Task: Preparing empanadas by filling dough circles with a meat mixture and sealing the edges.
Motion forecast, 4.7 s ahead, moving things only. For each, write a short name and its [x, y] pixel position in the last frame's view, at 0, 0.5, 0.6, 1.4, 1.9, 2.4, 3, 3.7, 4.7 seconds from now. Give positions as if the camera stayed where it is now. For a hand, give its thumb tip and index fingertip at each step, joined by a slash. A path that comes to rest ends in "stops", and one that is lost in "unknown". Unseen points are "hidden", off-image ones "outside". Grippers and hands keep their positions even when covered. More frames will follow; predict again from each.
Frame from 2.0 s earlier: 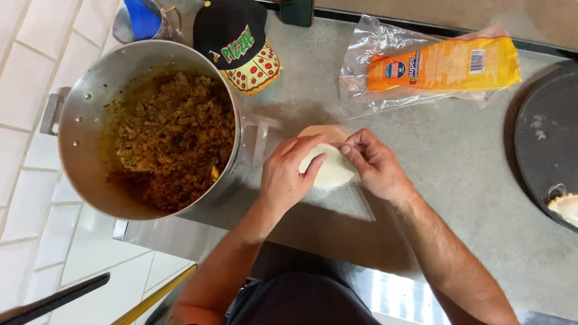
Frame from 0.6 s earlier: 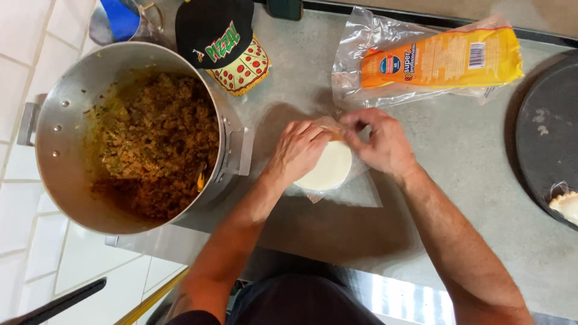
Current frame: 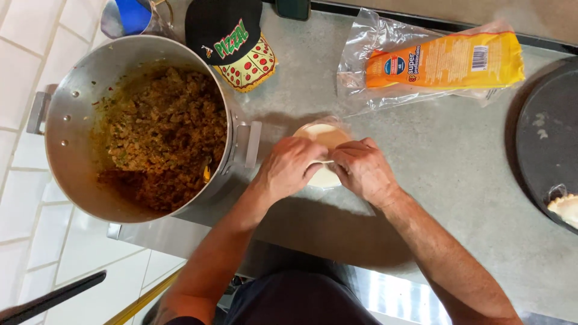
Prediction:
white dough disc (empanada): [324, 168] [319, 185] [321, 197] [361, 214] [315, 271] outside [49, 152] [36, 148] [120, 139]
yellow-handled metal spoon: [207, 172] [207, 172] [207, 172] [207, 172] [207, 172] [218, 177] [214, 127] [207, 136] [143, 136]
left hand: [318, 163]/[322, 153] [300, 197]/[308, 188] [303, 208]/[311, 200] [316, 189]/[353, 172] [257, 250]/[310, 234] outside outside/[27, 103] outside/[16, 100] [56, 131]/[94, 99]
right hand: [334, 168]/[330, 159] [337, 204]/[329, 194] [340, 218]/[331, 207] [354, 253]/[351, 219] [355, 251]/[356, 216] [221, 175]/[242, 162] [230, 135]/[246, 130] [216, 133]/[226, 128] [167, 149]/[179, 135]

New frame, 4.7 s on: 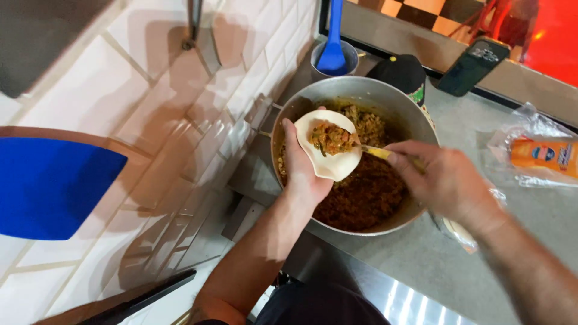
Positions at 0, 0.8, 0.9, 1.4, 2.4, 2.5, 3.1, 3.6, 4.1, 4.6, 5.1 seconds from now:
white dough disc (empanada): [328, 144] [318, 147] [321, 147] [299, 145] [309, 142] [320, 145] [331, 150] [322, 151] [325, 151] [372, 160] [387, 160]
yellow-handled metal spoon: [370, 150] [344, 160] [357, 157] [372, 168] [403, 146] [401, 142] [375, 164] [410, 194] [377, 204] [389, 205] [389, 205]
left hand: [285, 122]/[324, 109] [272, 126]/[308, 116] [272, 126]/[306, 117] [256, 125]/[297, 117] [264, 122]/[301, 114] [275, 123]/[311, 115] [285, 125]/[315, 118] [279, 122]/[323, 119] [286, 122]/[322, 118] [329, 124]/[378, 124] [337, 130]/[387, 119]
right hand: [388, 166]/[388, 158] [362, 191]/[355, 165] [371, 185]/[369, 162] [384, 175]/[385, 167] [428, 162]/[422, 155] [424, 168]/[421, 152] [395, 195]/[394, 167] [423, 200]/[429, 194] [378, 206]/[401, 204] [393, 218]/[412, 201] [404, 211]/[410, 194]

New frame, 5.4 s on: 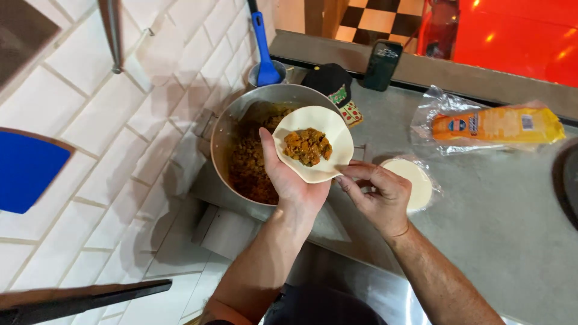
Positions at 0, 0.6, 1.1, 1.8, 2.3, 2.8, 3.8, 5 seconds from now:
white dough disc (empanada): [312, 144] [282, 139] [273, 144] [270, 139] [279, 155] [290, 168] [292, 174] [297, 171]
left hand: [260, 132]/[298, 110] [230, 143]/[266, 116] [223, 141]/[257, 116] [224, 151]/[256, 116] [309, 176]/[239, 109] [307, 193]/[257, 116] [318, 194]/[267, 119] [322, 190]/[285, 117]
right hand: [341, 179]/[346, 169] [318, 165]/[317, 145] [302, 170]/[307, 150] [303, 163]/[306, 145] [321, 165]/[322, 156] [328, 173]/[326, 163] [325, 184]/[322, 170] [326, 179]/[324, 168]

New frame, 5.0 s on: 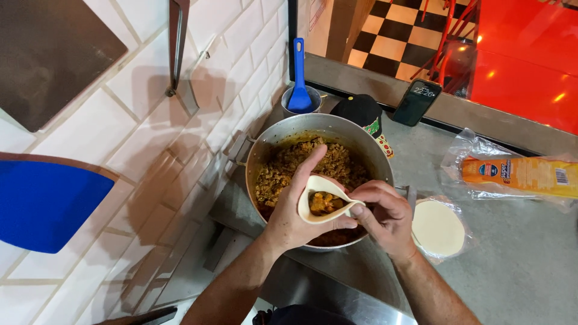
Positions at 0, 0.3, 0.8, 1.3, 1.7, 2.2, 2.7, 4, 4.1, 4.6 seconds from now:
white dough disc (empanada): [325, 200] [327, 200] [330, 199] [335, 201] [334, 202] [339, 199] [342, 198] [311, 179] [311, 177] [308, 172]
left hand: [353, 225]/[322, 148] [351, 222]/[329, 156] [350, 219]/[331, 163] [343, 208]/[341, 187] [337, 195]/[336, 188] [335, 191]/[335, 180] [328, 186]/[330, 176] [293, 165]/[308, 158] stops
right hand: [351, 211]/[349, 200] [357, 210]/[356, 186] [357, 208]/[355, 190] [355, 197]/[353, 191] [348, 202]/[345, 191] [353, 192]/[348, 187] [355, 191]/[347, 183] [341, 213]/[342, 196] [339, 219]/[330, 209] [330, 204]/[336, 196]

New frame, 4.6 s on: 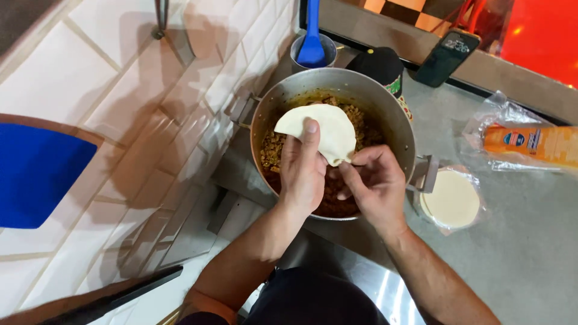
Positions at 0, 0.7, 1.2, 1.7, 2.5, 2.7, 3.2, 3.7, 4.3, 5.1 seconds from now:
white dough disc (empanada): [322, 132] [329, 143] [336, 142] [335, 147] [337, 146] [338, 150] [347, 156] [337, 158] [340, 157] [353, 168]
left hand: [309, 126]/[322, 111] [310, 125]/[329, 117] [330, 131]/[340, 117] [321, 128]/[338, 121] [331, 133]/[342, 128] [328, 132]/[344, 132] [353, 151]/[355, 136] [340, 141]/[346, 141] [349, 151]/[342, 136] [360, 166]/[358, 154]
right hand: [342, 169]/[350, 161] [358, 188]/[349, 174] [348, 177]/[364, 169] [369, 193]/[355, 177] [355, 188]/[373, 176] [362, 191]/[360, 170] [353, 180]/[364, 176] [355, 193]/[354, 176] [349, 184]/[363, 177] [354, 185]/[369, 181]

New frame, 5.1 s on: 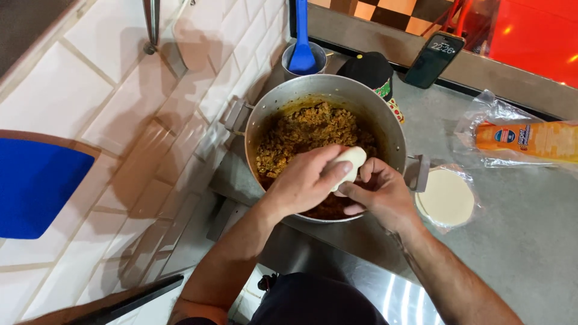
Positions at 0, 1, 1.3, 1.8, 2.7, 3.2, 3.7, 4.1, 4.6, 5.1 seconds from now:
white dough disc (empanada): [344, 169] [346, 177] [331, 177] [339, 177] [331, 189] [331, 193] [321, 200] [327, 199] [320, 215] [327, 206]
left hand: [350, 166]/[348, 155] [353, 179]/[352, 158] [336, 163]/[338, 160] [348, 179]/[342, 162] [339, 183]/[338, 173] [343, 189]/[343, 182] [333, 192]/[339, 190] [342, 200]/[343, 189] [337, 210]/[339, 208] [340, 207]/[335, 194]
right hand: [347, 186]/[361, 181] [348, 182]/[364, 180] [359, 200]/[360, 183] [350, 183]/[365, 178] [357, 201]/[368, 181] [356, 203]/[357, 192] [368, 207]/[362, 186] [353, 201]/[360, 190] [370, 213]/[354, 200] [352, 199]/[352, 179]

